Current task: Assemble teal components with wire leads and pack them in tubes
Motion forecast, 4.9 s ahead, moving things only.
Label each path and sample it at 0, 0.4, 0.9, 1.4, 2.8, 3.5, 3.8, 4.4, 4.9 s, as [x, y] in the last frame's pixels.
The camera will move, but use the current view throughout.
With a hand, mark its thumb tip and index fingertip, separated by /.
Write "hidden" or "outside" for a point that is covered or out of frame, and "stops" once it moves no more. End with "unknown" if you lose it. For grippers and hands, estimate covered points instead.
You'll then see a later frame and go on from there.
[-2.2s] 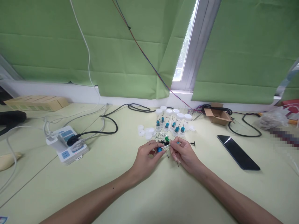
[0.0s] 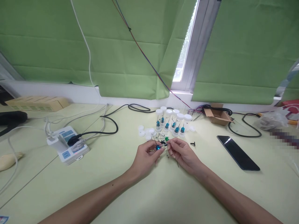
teal component with wire lead: [158, 147] [160, 149] [161, 151] [161, 151] [159, 149] [159, 147] [159, 148] [161, 151] [162, 153]
thin metal hex key: [165, 145] [167, 147] [168, 148] [168, 147] [166, 147] [166, 145] [166, 145] [167, 148] [170, 150]
left hand: [165, 148]/[163, 147] [166, 151]/[165, 149] [166, 153]/[167, 150] [166, 152]/[166, 149] [166, 151]/[166, 149] [166, 148]/[165, 149] [167, 149]/[165, 150] [166, 152]/[167, 149] [166, 155]/[170, 150]
right hand: [171, 142]/[169, 144] [172, 139]/[171, 147] [173, 139]/[171, 147] [172, 140]/[173, 146] [170, 142]/[171, 147] [171, 142]/[168, 142] [171, 143]/[169, 143] [172, 141]/[172, 148] [173, 139]/[172, 149]

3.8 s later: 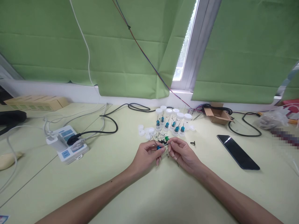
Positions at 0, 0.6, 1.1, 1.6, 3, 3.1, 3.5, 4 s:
teal component with wire lead: [159, 147] [160, 150] [161, 153] [161, 152] [158, 149] [159, 149] [157, 147] [157, 146]
left hand: [166, 148]/[165, 150] [166, 151]/[167, 149] [165, 154]/[170, 150] [165, 153]/[169, 149] [164, 149]/[165, 147] [164, 149]/[165, 147] [164, 147]/[163, 147] [164, 146]/[162, 147]
right hand: [171, 142]/[168, 143] [172, 140]/[172, 147] [172, 139]/[172, 149] [172, 140]/[171, 145] [169, 143]/[172, 149] [168, 142]/[172, 149] [169, 142]/[168, 142] [170, 143]/[166, 142]

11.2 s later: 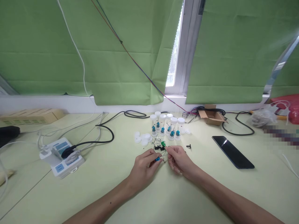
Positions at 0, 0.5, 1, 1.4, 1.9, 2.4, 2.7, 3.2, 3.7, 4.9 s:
teal component with wire lead: [157, 159] [156, 156] [151, 149] [152, 150] [152, 150] [157, 157] [158, 156] [164, 158] [160, 162] [159, 154]
left hand: [161, 159]/[164, 158] [159, 156]/[162, 153] [155, 149]/[153, 149] [156, 150]/[155, 150] [157, 150]/[157, 150] [161, 158]/[163, 155] [163, 160]/[164, 154] [160, 157]/[160, 151] [163, 163]/[165, 156] [160, 152]/[158, 151]
right hand: [165, 145]/[170, 158] [165, 144]/[168, 156] [163, 149]/[168, 160] [162, 151]/[165, 159] [163, 152]/[163, 158] [162, 152]/[160, 156] [164, 151]/[164, 158] [164, 150]/[167, 157] [161, 158]/[161, 167] [172, 145]/[172, 149]

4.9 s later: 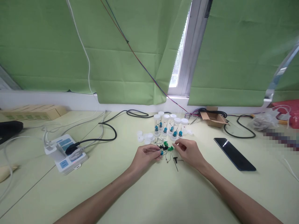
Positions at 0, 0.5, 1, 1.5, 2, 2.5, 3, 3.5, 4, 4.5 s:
black T-shaped screw piece: [175, 159] [173, 157] [172, 155] [168, 150] [168, 149] [167, 148] [166, 148] [166, 148] [166, 149] [166, 151]
right hand: [174, 144]/[175, 149] [171, 156]/[174, 159] [172, 154]/[174, 158] [169, 146]/[167, 153] [170, 145]/[168, 147] [169, 147]/[167, 146] [169, 148]/[168, 147] [169, 147]/[168, 146] [167, 151]/[165, 148] [166, 151]/[165, 151]

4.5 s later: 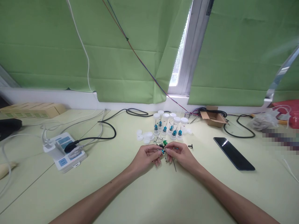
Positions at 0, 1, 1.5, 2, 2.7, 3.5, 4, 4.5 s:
left hand: [164, 152]/[165, 151] [166, 158]/[165, 155] stops
right hand: [166, 150]/[164, 150] [165, 149]/[167, 156] [165, 151]/[165, 153] [165, 149]/[171, 160] [165, 151]/[167, 155] [164, 153]/[166, 152] [165, 149]/[169, 160] [165, 153]/[169, 159]

